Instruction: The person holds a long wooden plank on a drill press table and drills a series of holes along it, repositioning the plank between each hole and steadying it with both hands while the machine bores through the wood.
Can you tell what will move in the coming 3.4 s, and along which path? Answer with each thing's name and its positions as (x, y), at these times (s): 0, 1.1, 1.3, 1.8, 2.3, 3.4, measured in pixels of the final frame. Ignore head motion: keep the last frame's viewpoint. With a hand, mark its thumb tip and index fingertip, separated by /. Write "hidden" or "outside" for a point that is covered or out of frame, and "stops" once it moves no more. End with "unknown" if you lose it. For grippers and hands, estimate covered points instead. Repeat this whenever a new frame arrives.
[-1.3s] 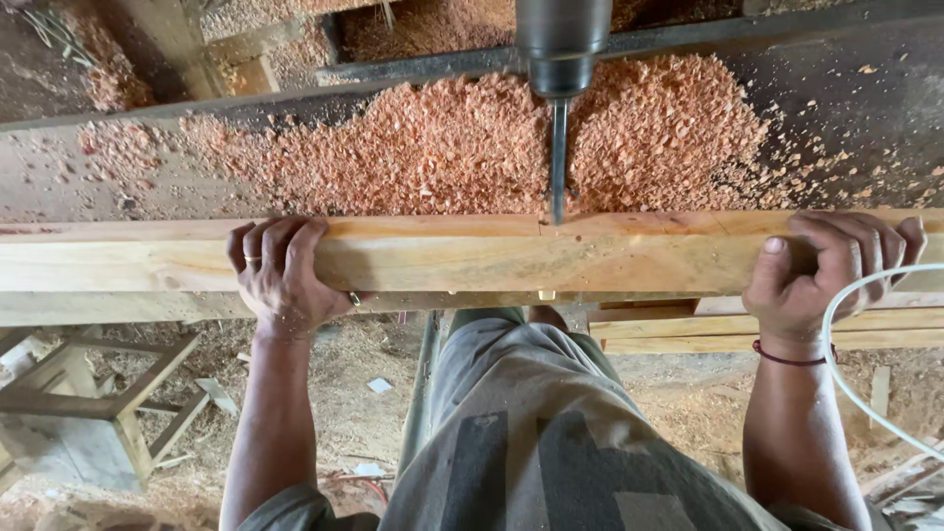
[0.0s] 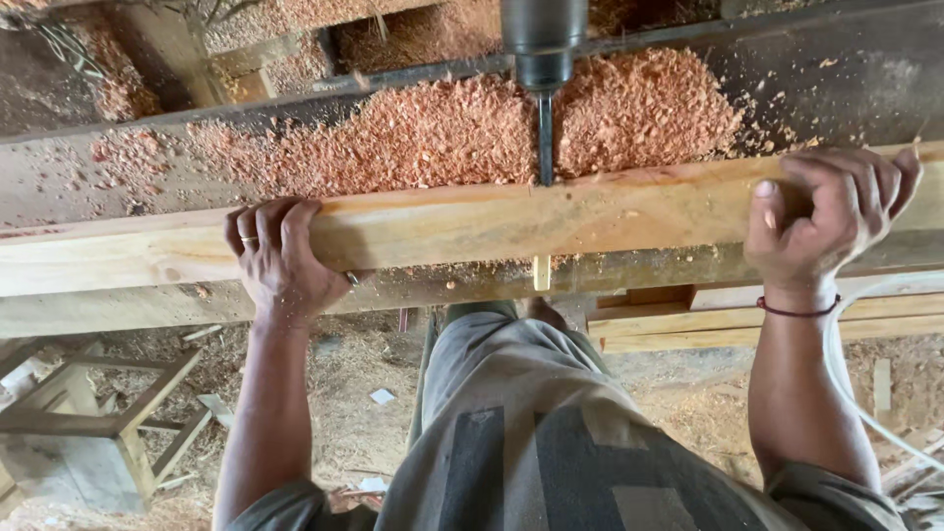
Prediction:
long pale wooden plank: (475, 226) (473, 250) (473, 249) (473, 245) (472, 238) (482, 259)
left hand: (374, 262)/(313, 205) (393, 265)/(347, 225) (396, 264)/(346, 224) (396, 266)/(346, 222) (387, 259)/(345, 216) (392, 283)/(339, 233)
right hand: (772, 189)/(781, 181) (738, 227)/(757, 224) (736, 222)/(759, 219) (742, 220)/(761, 215) (744, 209)/(763, 205) (733, 243)/(744, 232)

